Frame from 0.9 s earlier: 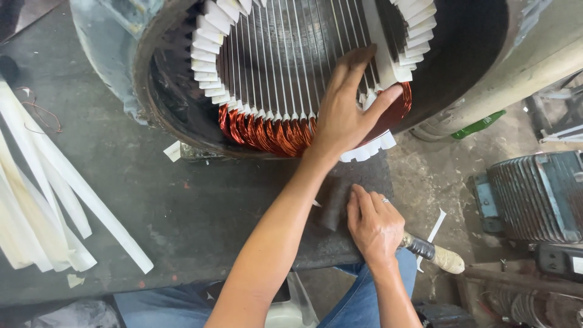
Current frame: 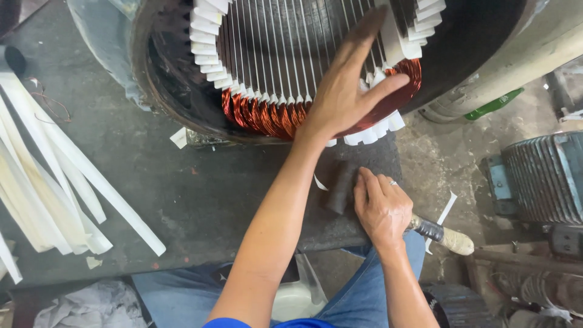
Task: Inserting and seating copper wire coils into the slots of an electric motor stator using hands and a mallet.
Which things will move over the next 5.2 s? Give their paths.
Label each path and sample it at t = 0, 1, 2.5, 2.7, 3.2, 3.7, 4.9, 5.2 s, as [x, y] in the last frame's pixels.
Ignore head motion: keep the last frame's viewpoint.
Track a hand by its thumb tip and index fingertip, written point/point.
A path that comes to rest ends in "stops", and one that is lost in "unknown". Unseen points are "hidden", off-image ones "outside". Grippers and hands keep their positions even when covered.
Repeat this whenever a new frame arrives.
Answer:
left hand: [404, 80]/[376, 20] [343, 55]/[316, 37] [344, 56]/[319, 40] [343, 56]/[321, 40] [405, 62]/[393, 19] [413, 64]/[393, 12] [418, 69]/[397, 25] [428, 81]/[397, 24]

